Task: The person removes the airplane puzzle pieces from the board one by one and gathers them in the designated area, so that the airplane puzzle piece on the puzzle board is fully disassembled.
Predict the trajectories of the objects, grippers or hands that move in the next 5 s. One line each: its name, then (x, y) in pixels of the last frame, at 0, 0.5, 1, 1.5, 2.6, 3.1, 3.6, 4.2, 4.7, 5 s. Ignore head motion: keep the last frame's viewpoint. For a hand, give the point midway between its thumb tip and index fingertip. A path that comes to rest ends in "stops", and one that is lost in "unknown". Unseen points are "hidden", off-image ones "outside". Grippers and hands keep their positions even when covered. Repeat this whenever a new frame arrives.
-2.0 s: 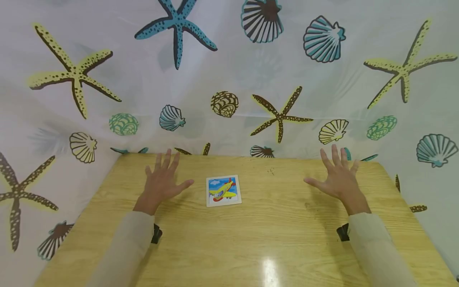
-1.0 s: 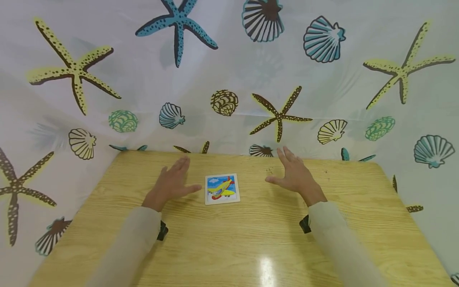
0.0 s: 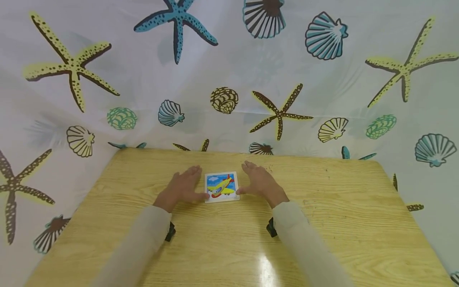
white airplane puzzle board: (222, 187) (221, 187) (221, 187) (223, 189) (233, 198) (240, 203) (246, 207) (249, 209) stops
blue puzzle piece with white cloud: (212, 179) (212, 179) (212, 179) (214, 181) (224, 189) (231, 193) (236, 197) stops
blue puzzle piece with yellow tip: (222, 179) (221, 178) (221, 178) (223, 180) (233, 189) (240, 193) (246, 197) stops
puzzle piece with red and yellow airplane tail: (230, 179) (231, 179) (231, 179) (232, 181) (243, 189) (249, 194) (255, 199) (258, 201) stops
right hand: (227, 174) (221, 182) (221, 186) (223, 189) (235, 201) (241, 205) (245, 206) (248, 209) stops

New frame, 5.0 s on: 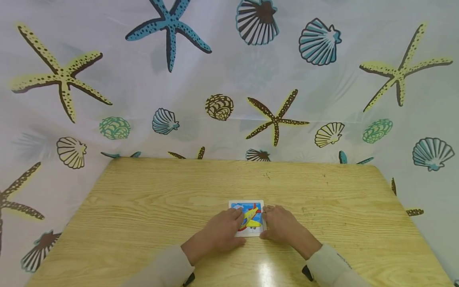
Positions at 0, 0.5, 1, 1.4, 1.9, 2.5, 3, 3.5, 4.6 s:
left hand: (232, 219) (242, 227) (244, 227) (245, 226) stops
right hand: (246, 216) (246, 217) (246, 217) (246, 208) (234, 197) (224, 198) (223, 201) (222, 202) (223, 197)

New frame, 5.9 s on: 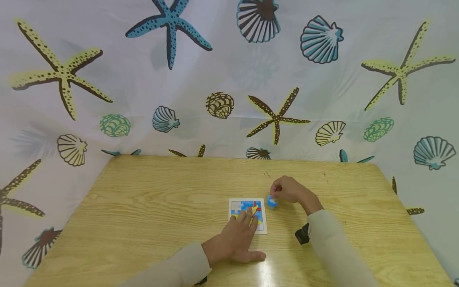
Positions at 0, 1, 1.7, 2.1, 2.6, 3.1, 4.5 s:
blue puzzle piece with white cloud: (273, 202) (292, 206) stops
right hand: (257, 190) (275, 194) (273, 195) (273, 194) (261, 193) (245, 193) (230, 199)

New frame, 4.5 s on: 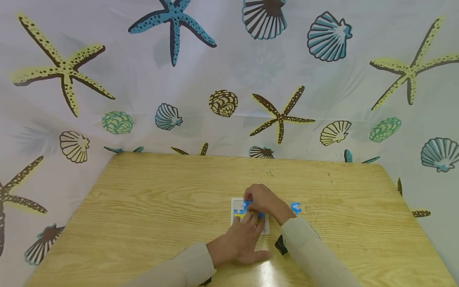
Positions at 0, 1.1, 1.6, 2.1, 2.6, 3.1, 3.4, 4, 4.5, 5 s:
blue puzzle piece with yellow tip: (247, 205) (247, 205) (247, 204) (253, 203) (267, 199) (287, 201) (299, 203) (310, 207) stops
right hand: (233, 199) (233, 197) (234, 195) (239, 193) (253, 190) (269, 191) (280, 191) (290, 194) stops

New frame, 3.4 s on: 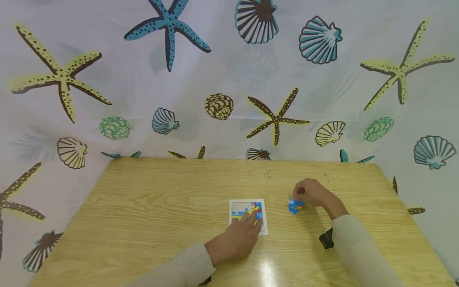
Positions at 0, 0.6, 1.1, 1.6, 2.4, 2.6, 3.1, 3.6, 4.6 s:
blue puzzle piece with yellow tip: (296, 203) (307, 207) stops
right hand: (277, 191) (287, 195) (288, 196) (287, 197) (278, 194) (275, 193) (265, 195) (247, 198) (241, 202)

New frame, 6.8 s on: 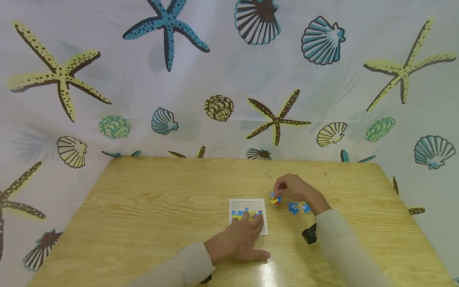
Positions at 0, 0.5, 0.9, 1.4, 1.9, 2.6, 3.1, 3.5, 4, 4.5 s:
puzzle piece with red and yellow airplane tail: (275, 199) (296, 205) (311, 209) (323, 215) stops
right hand: (259, 189) (278, 192) (290, 194) (300, 200) (301, 202) (301, 202) (296, 201) (283, 197) (264, 197) (240, 201)

